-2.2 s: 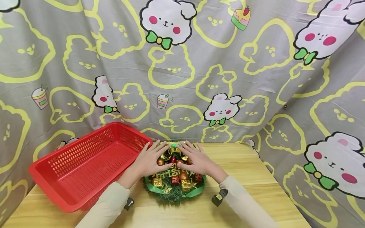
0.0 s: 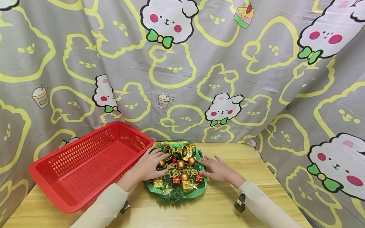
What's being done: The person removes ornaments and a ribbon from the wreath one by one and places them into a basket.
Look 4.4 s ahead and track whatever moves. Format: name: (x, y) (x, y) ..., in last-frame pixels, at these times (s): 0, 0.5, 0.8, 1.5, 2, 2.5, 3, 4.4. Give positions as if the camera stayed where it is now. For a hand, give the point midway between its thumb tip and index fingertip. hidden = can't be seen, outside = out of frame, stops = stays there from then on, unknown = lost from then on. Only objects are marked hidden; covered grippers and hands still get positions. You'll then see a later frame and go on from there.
copper-gold ball ornament: (162, 164) (162, 164) (162, 164) (162, 164) (161, 163) (163, 160) (166, 154) (143, 135)
left hand: (169, 163) (169, 163) (168, 163) (165, 162) (164, 165) (166, 163) (168, 157) (145, 137)

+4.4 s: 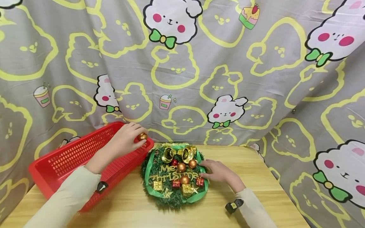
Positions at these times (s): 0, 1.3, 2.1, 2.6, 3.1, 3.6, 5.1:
copper-gold ball ornament: (143, 136) (121, 131) (119, 142) (118, 144) (117, 145) hidden (118, 146)
left hand: (145, 138) (122, 133) (120, 142) (119, 145) (119, 146) (120, 146) (134, 125)

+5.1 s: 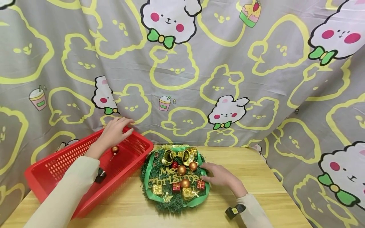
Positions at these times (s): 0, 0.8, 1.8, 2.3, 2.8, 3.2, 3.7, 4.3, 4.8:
left hand: (132, 127) (162, 134) (188, 170) (189, 179) (189, 181) (189, 184) (189, 184) (189, 181) (188, 176)

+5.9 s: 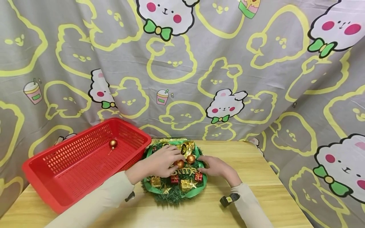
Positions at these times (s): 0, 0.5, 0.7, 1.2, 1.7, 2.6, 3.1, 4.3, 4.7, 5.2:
copper-gold ball ornament: (180, 164) (178, 160) (177, 157) (171, 150) (163, 144) (160, 142) (153, 132) (122, 124) (120, 127) (120, 133)
left hand: (182, 164) (180, 161) (178, 158) (172, 150) (165, 144) (162, 142) (154, 132) (120, 124) (118, 128) (119, 134)

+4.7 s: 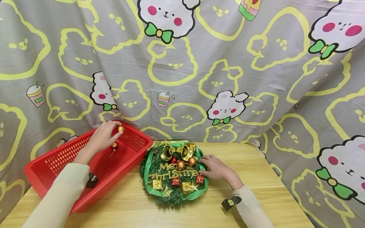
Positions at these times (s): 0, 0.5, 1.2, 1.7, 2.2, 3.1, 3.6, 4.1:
copper-gold ball ornament: (121, 129) (121, 135) (121, 140) (121, 143) (120, 148) (120, 150) (120, 150) hidden
left hand: (120, 130) (120, 136) (121, 142) (121, 145) (119, 149) (120, 152) (120, 151) (121, 148)

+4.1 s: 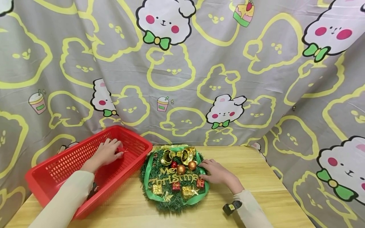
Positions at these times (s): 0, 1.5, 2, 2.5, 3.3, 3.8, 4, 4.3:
left hand: (121, 152) (146, 134) (162, 140) (172, 151) (182, 164) (184, 168) stops

